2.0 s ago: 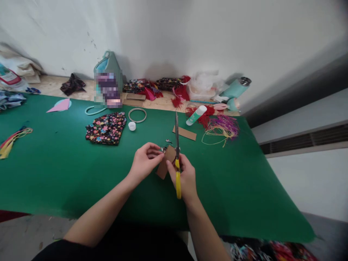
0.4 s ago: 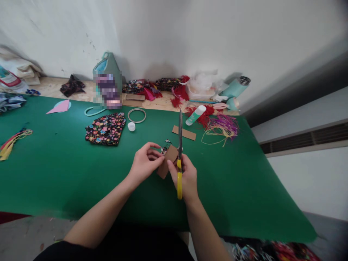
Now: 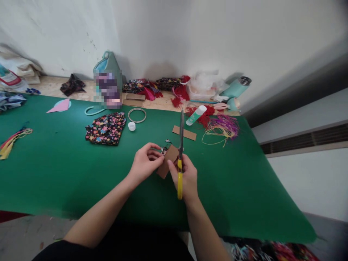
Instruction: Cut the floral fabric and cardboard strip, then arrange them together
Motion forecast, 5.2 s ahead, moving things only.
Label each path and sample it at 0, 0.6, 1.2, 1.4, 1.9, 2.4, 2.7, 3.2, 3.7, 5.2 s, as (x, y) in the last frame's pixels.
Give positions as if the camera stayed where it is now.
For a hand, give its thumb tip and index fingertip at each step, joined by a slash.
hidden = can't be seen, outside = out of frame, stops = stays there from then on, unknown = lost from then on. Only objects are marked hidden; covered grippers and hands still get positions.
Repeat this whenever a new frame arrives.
scissors with red and yellow handles: (181, 157) (181, 157) (181, 157) (180, 157) (178, 158) (181, 157) (181, 157) (183, 156) (183, 156) (193, 154)
cardboard strip covered with floral fabric: (168, 162) (168, 161) (168, 161) (168, 161) (167, 161) (169, 160) (169, 160) (170, 160) (170, 160) (175, 156)
left hand: (164, 158)/(161, 151) (164, 157)/(161, 152) (164, 156)/(161, 152) (164, 156)/(161, 151) (163, 157)/(162, 150) (163, 158)/(163, 151) (163, 157)/(162, 149) (164, 158)/(162, 149) (164, 158)/(164, 149) (159, 164)/(164, 151)
right hand: (168, 161)/(172, 161) (168, 161)/(172, 161) (168, 160)/(172, 161) (168, 160)/(172, 161) (168, 161)/(171, 159) (169, 160)/(173, 160) (169, 160)/(173, 161) (168, 160)/(173, 159) (169, 159)/(174, 160) (176, 156)/(181, 160)

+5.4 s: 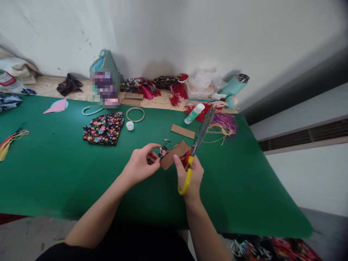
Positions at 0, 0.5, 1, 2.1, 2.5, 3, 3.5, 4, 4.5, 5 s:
left hand: (158, 162)/(162, 149) (157, 160)/(162, 149) (160, 160)/(163, 152) (157, 156)/(155, 152) (161, 157)/(157, 153) (158, 157)/(158, 154) (159, 157)/(156, 152) (159, 157)/(160, 151) (160, 157)/(160, 147) (159, 157)/(160, 148)

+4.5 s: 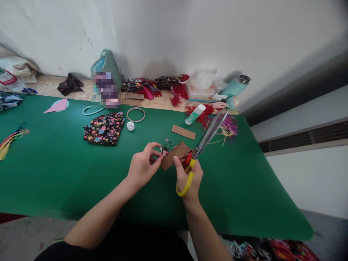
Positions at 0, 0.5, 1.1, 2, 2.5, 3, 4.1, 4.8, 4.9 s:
scissors with red and yellow handles: (195, 154) (192, 154) (192, 155) (191, 155) (190, 155) (189, 155) (177, 154) (179, 194) (173, 196)
cardboard strip covered with floral fabric: (175, 156) (174, 156) (174, 156) (172, 157) (173, 156) (172, 156) (160, 153) (154, 148) (155, 148)
left hand: (160, 158)/(161, 147) (160, 158)/(161, 148) (161, 158)/(163, 145) (160, 156)/(163, 139) (161, 157)/(160, 137) (161, 157)/(162, 142) (163, 151)/(154, 148) (156, 144)/(151, 143) (157, 145)/(152, 144)
right hand: (175, 155)/(180, 160) (174, 156)/(179, 161) (173, 156)/(179, 159) (172, 157)/(178, 159) (172, 157)/(177, 158) (171, 157)/(176, 159) (172, 166)/(166, 166) (199, 228)/(169, 208) (194, 230)/(164, 217)

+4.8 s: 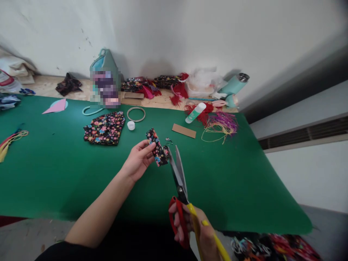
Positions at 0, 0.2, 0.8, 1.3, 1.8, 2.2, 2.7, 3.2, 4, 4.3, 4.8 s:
scissors with red and yellow handles: (182, 193) (176, 195) (173, 192) (172, 191) (172, 192) (171, 191) (170, 190) (169, 188) stops
cardboard strip covered with floral fabric: (156, 147) (157, 147) (156, 147) (158, 149) (158, 150) (158, 150) (157, 149) (160, 151) (162, 155) stops
left hand: (158, 144)/(153, 142) (159, 144)/(153, 143) (157, 144)/(153, 143) (161, 146)/(158, 146) (162, 147)/(157, 148) (162, 146)/(158, 148) (161, 146)/(157, 147) (163, 148)/(160, 149) (165, 152)/(163, 152) stops
right hand: (204, 226)/(172, 207) (199, 228)/(167, 215) (204, 226)/(165, 212) (202, 221)/(165, 213) (189, 213)/(166, 215) (175, 220)/(170, 224) (163, 223)/(166, 219) (179, 228)/(159, 207) unknown

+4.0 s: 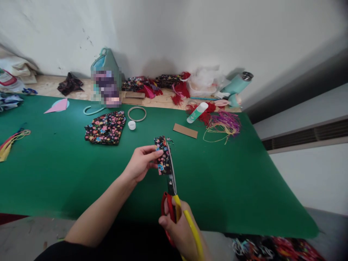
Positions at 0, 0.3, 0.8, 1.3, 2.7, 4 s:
scissors with red and yellow handles: (171, 188) (172, 187) (172, 188) (171, 185) (172, 184) (179, 180)
left hand: (166, 152)/(164, 153) (167, 152)/(164, 153) (168, 153)/(165, 153) (167, 151)/(167, 150) (170, 155)/(169, 157) (161, 149)/(166, 146)

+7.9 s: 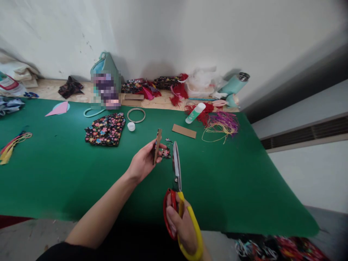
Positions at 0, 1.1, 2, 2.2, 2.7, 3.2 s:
scissors with red and yellow handles: (177, 183) (170, 187) stops
cardboard strip covered with floral fabric: (157, 147) (161, 151) (160, 152) (161, 151) (162, 152) (163, 153)
left hand: (157, 143)/(163, 140) (165, 151)/(162, 148) (164, 152)/(163, 149) (165, 152)/(164, 150) (163, 150)/(165, 148) (165, 152)/(167, 151)
right hand: (166, 205)/(168, 208) (179, 207)/(165, 213) (152, 208)/(163, 215) (152, 209)/(166, 215) (181, 250)/(158, 207) (167, 252)/(162, 200)

